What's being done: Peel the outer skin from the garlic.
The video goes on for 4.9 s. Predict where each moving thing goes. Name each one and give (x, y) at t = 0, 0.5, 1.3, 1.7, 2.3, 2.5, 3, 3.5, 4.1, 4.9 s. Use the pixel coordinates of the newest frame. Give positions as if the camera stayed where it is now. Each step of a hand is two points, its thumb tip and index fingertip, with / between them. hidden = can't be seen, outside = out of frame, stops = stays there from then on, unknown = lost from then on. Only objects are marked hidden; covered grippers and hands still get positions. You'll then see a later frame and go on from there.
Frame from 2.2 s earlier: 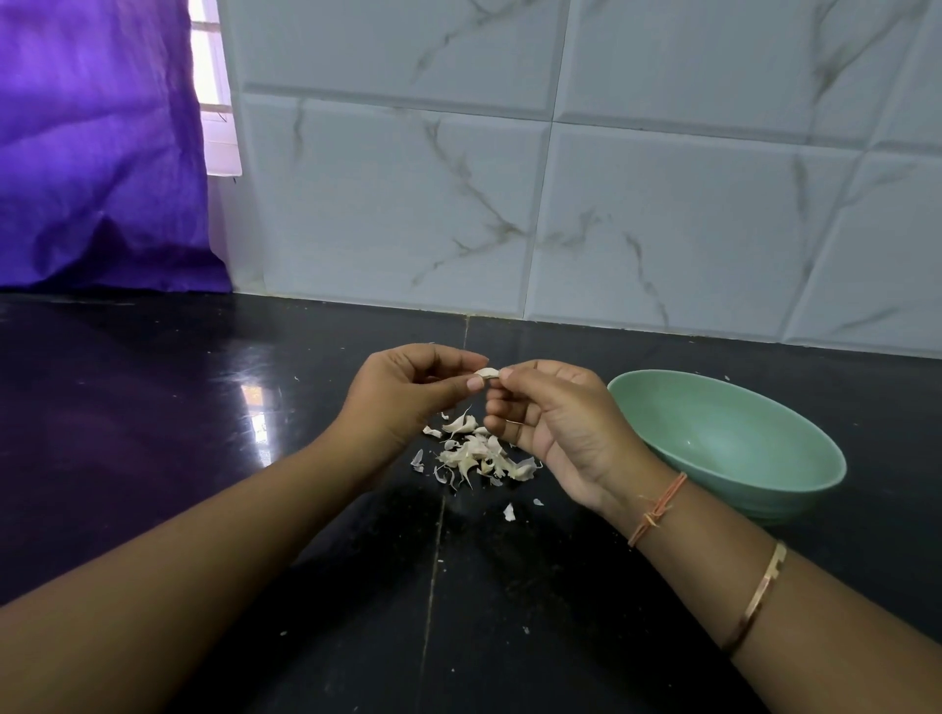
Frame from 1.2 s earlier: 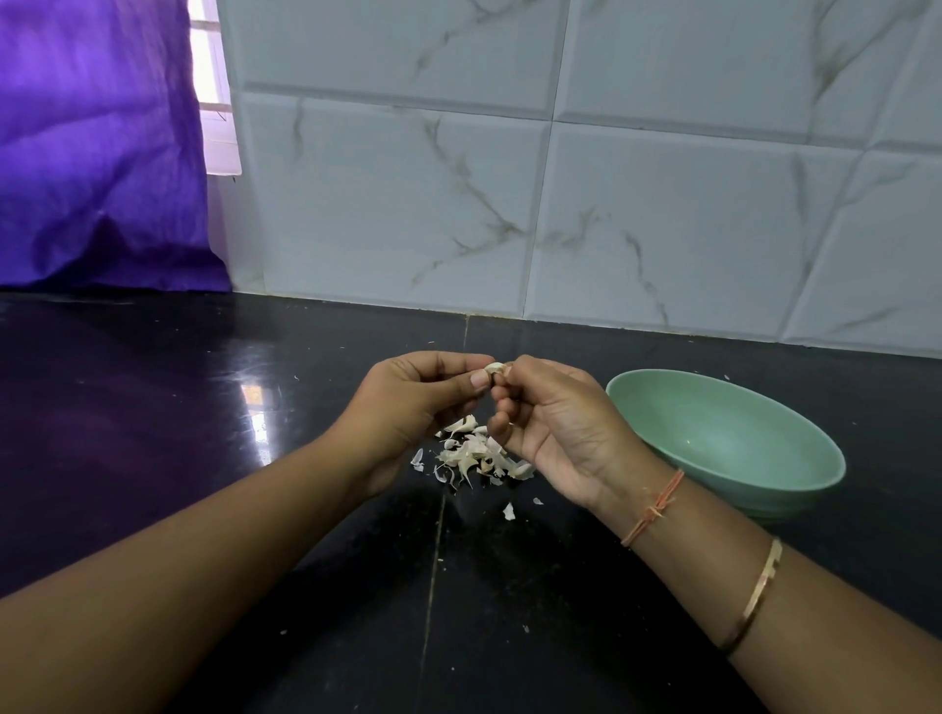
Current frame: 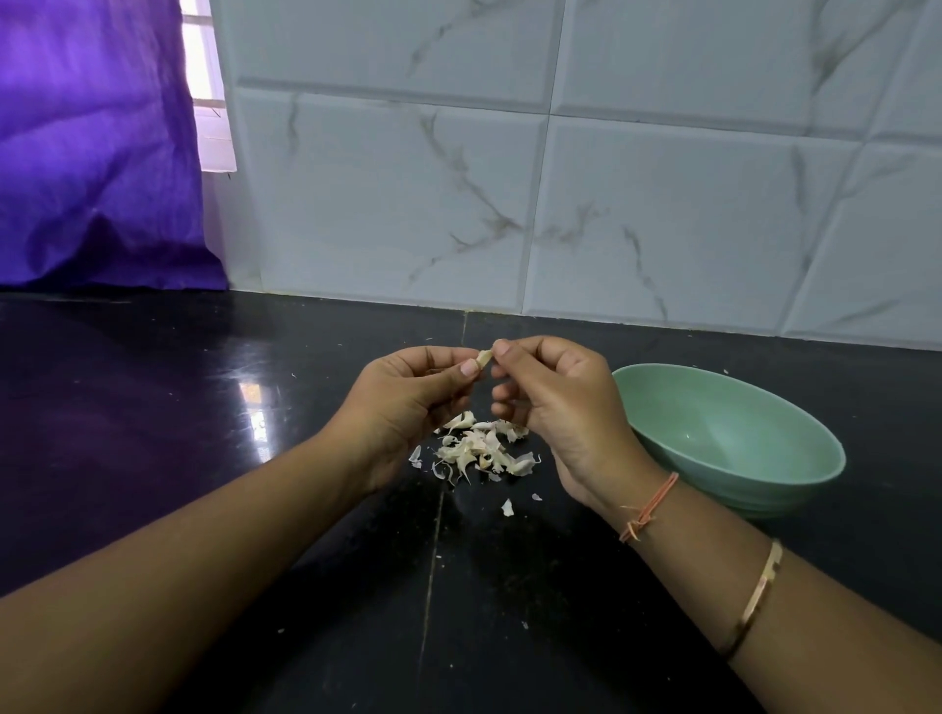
right hand: (492, 345)/(487, 362) (500, 351)/(485, 361) (491, 351)/(486, 358) (497, 353)/(491, 361) (489, 393)/(484, 384) (502, 359)/(483, 360) (483, 363)/(485, 347) (486, 361)/(494, 331) (497, 351)/(497, 357) (488, 370)/(492, 369)

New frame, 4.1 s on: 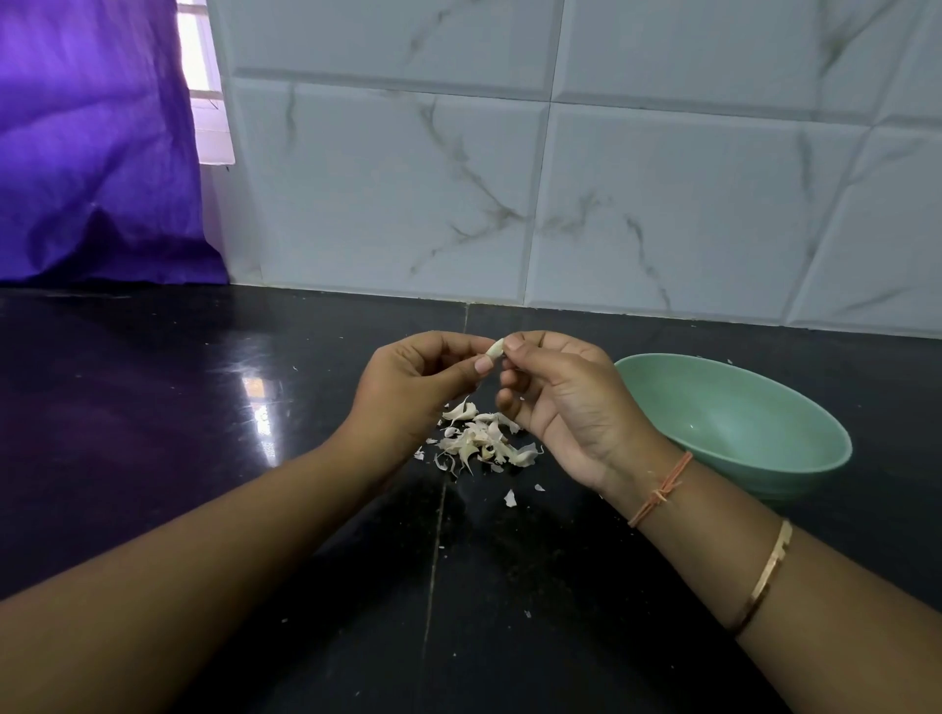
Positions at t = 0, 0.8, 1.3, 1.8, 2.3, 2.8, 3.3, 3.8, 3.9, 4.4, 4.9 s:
small garlic clove: (496, 349) (476, 334) (490, 353) (500, 355) (509, 364) (508, 369) (494, 360) (490, 346) stops
left hand: (492, 361)/(501, 346) (472, 346)/(485, 342) (484, 355)/(498, 364) (500, 370)/(503, 378) (505, 379)/(507, 378) (499, 371)/(508, 381) (484, 356)/(488, 380) (479, 340)/(487, 364) (478, 335)/(484, 360) (479, 340)/(483, 360) (479, 344)/(488, 367)
right hand: (498, 341)/(498, 347) (490, 361)/(493, 359) (498, 334)/(489, 339) (504, 340)/(498, 355) (508, 357)/(513, 364) (507, 365)/(517, 365) (498, 338)/(499, 357) (500, 332)/(500, 337) (499, 331)/(499, 336) (499, 342)/(500, 339) (501, 352)/(503, 343)

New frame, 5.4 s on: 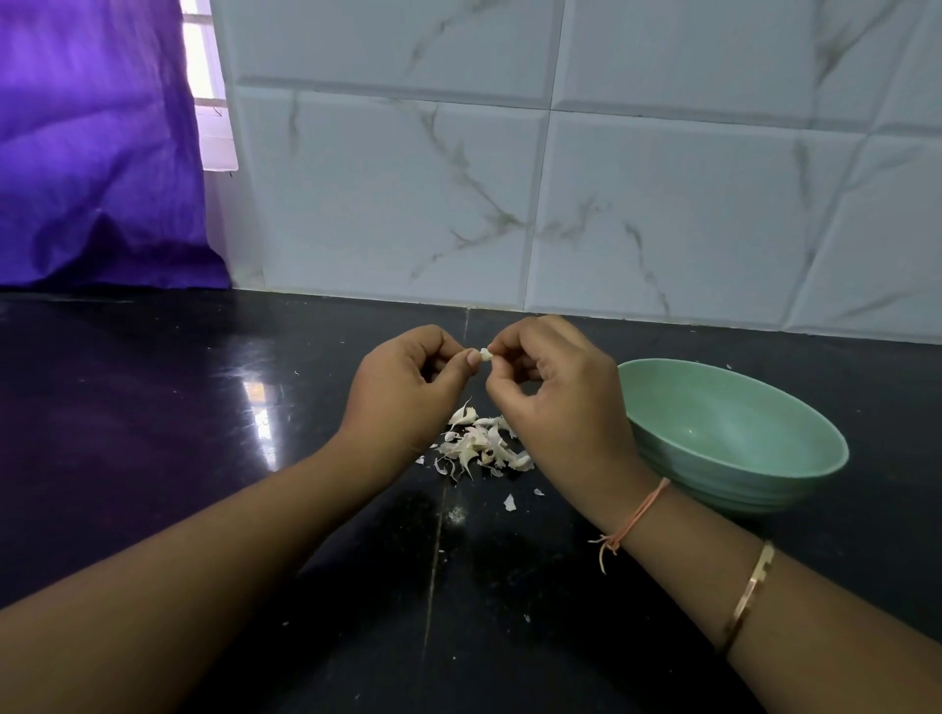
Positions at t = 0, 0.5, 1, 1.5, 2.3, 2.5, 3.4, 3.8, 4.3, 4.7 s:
small garlic clove: (484, 355) (491, 356) (486, 352) (492, 353) (483, 361) (483, 360) (480, 356) (486, 358) (484, 352) (463, 336)
left hand: (477, 348)/(470, 373) (483, 351)/(482, 369) (468, 349)/(481, 362) (467, 359)/(478, 353) (478, 356)/(477, 376) (485, 365)/(487, 370) (478, 358)/(481, 348) (486, 358)/(486, 346) (476, 348)/(482, 354) (448, 329)/(450, 356)
right hand: (499, 358)/(493, 358) (503, 356)/(489, 353) (491, 358)/(470, 362) (502, 344)/(478, 367) (479, 365)/(480, 360) (486, 366)/(489, 368) (481, 370)/(477, 351) (492, 364)/(497, 363) (493, 359)/(494, 362) (480, 377)/(491, 386)

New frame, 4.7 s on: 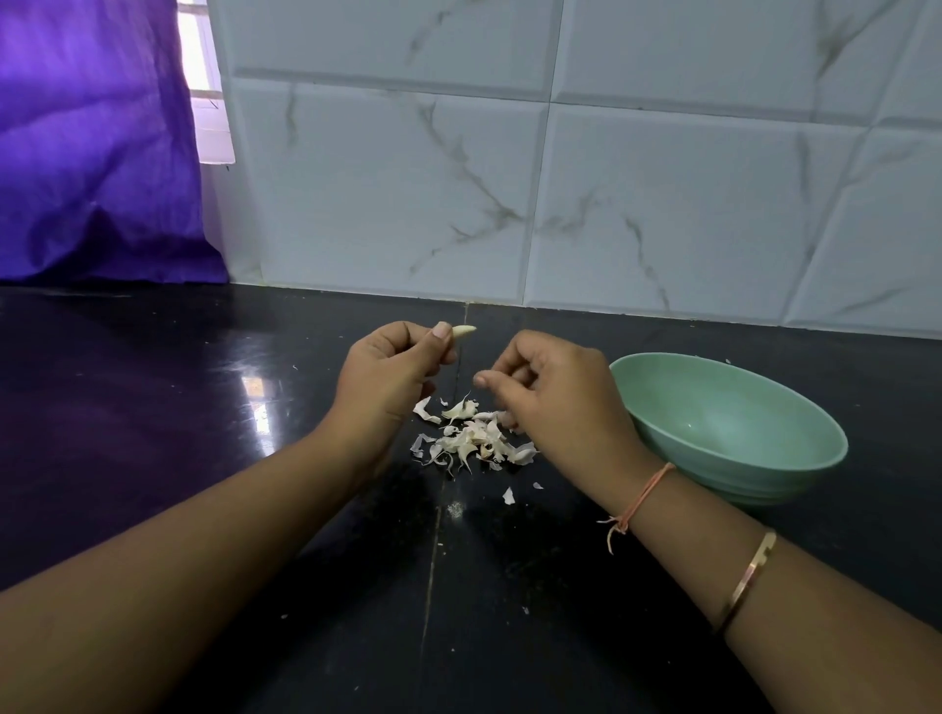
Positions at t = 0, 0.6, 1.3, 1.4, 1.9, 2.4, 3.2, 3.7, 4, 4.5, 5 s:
small garlic clove: (462, 330) (548, 359) (638, 391) hidden hidden hidden hidden hidden hidden hidden hidden
garlic clove with thin stem: hidden hidden hidden hidden hidden hidden (477, 399) (478, 363) (481, 353) (476, 352) (485, 353)
left hand: (446, 322)/(449, 349) (480, 345)/(479, 375) (466, 351)/(478, 369) (464, 353)/(476, 371) (439, 353)/(442, 346) (422, 361)/(434, 345) (468, 375)/(470, 378) (484, 380)/(488, 370) (485, 370)/(487, 358) (480, 366)/(479, 350) (488, 369)/(487, 355)
right hand: (479, 370)/(490, 379) (491, 354)/(476, 343) (667, 375)/(650, 380) (674, 377)/(654, 384) (499, 357)/(481, 347) (471, 410)/(440, 403) (493, 391)/(467, 372) (497, 366)/(477, 333) (493, 354)/(485, 361) (481, 360)/(478, 365) (484, 365)/(487, 370)

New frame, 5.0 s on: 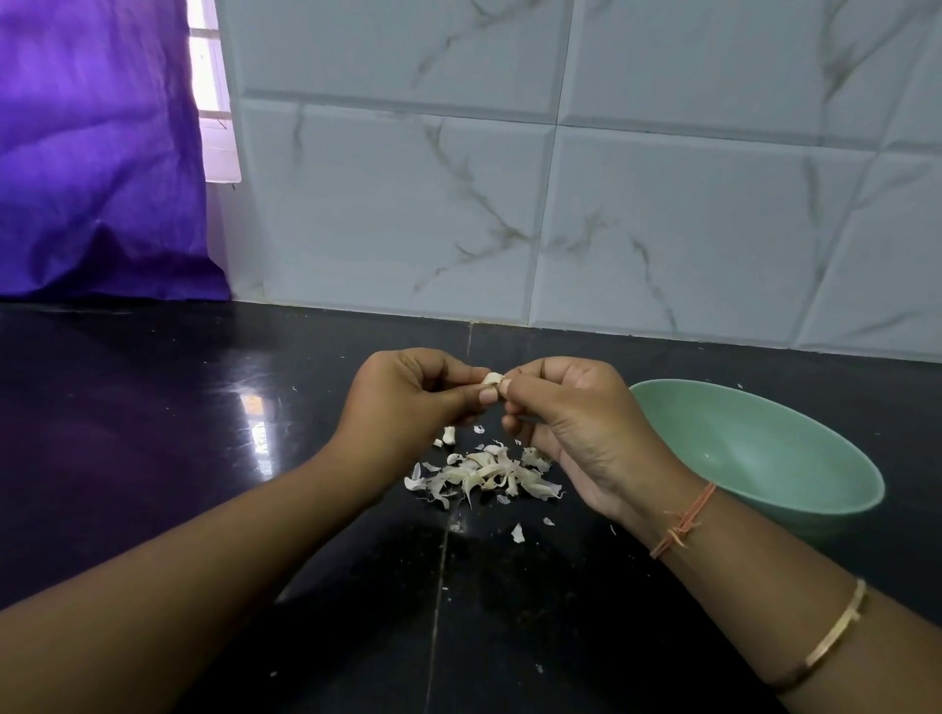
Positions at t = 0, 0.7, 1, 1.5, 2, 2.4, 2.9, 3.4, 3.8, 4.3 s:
garlic clove with thin stem: (493, 380) (469, 368) (477, 379) (486, 383) (491, 386) (485, 379) (495, 382) (473, 347) (488, 371) (482, 378)
left hand: (496, 396)/(496, 382) (474, 376)/(491, 377) (472, 391)/(488, 381) (490, 384)/(496, 371) (493, 383)/(504, 374) (487, 379)/(494, 365) (492, 383)/(504, 371) (475, 354)/(485, 356) (488, 376)/(490, 364) (479, 369)/(484, 363)
right hand: (493, 392)/(496, 397) (498, 398)/(493, 414) (491, 384)/(501, 377) (499, 380)/(496, 389) (502, 387)/(501, 395) (500, 378)/(496, 391) (497, 378)/(508, 392) (507, 398)/(506, 413) (509, 372)/(498, 364) (496, 381)/(490, 391)

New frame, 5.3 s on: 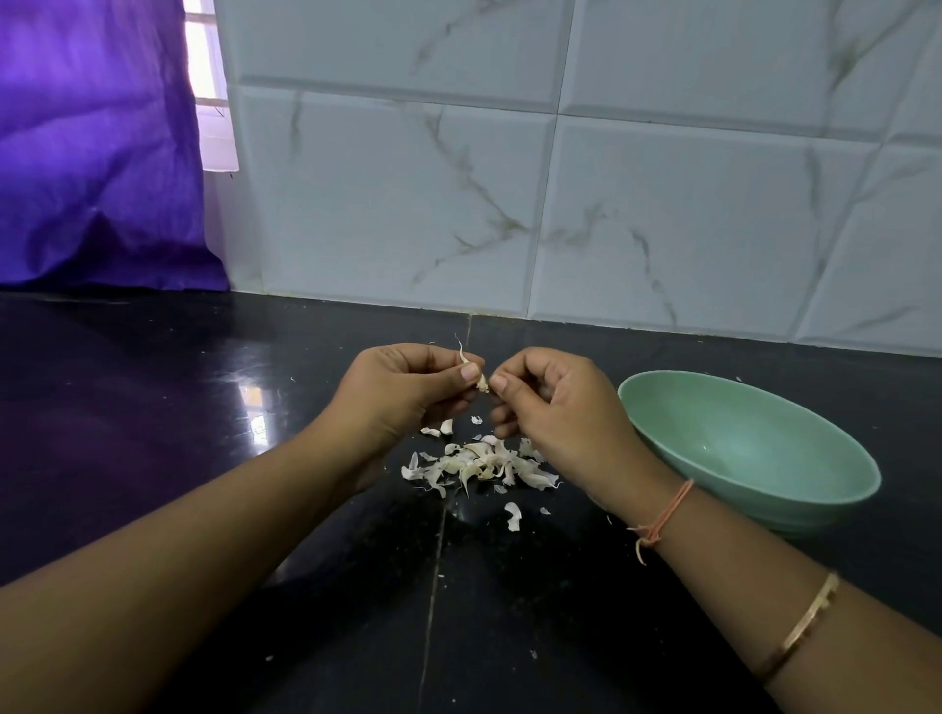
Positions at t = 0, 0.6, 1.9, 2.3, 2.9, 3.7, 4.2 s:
garlic clove with thin stem: (481, 383) (483, 378) (469, 355) (483, 368) (484, 363) (484, 368) (483, 360)
left hand: (478, 374)/(485, 369) (481, 368)/(484, 366) (463, 350)/(471, 349) (478, 365)/(481, 364) (476, 361)/(483, 348) (475, 364)/(480, 356) (476, 351)/(485, 365)
right hand: (493, 376)/(487, 394) (490, 380)/(490, 392) (492, 387)/(496, 393) (487, 361)/(487, 376) (511, 355)/(513, 382) (499, 369)/(497, 384) (489, 368)/(496, 350)

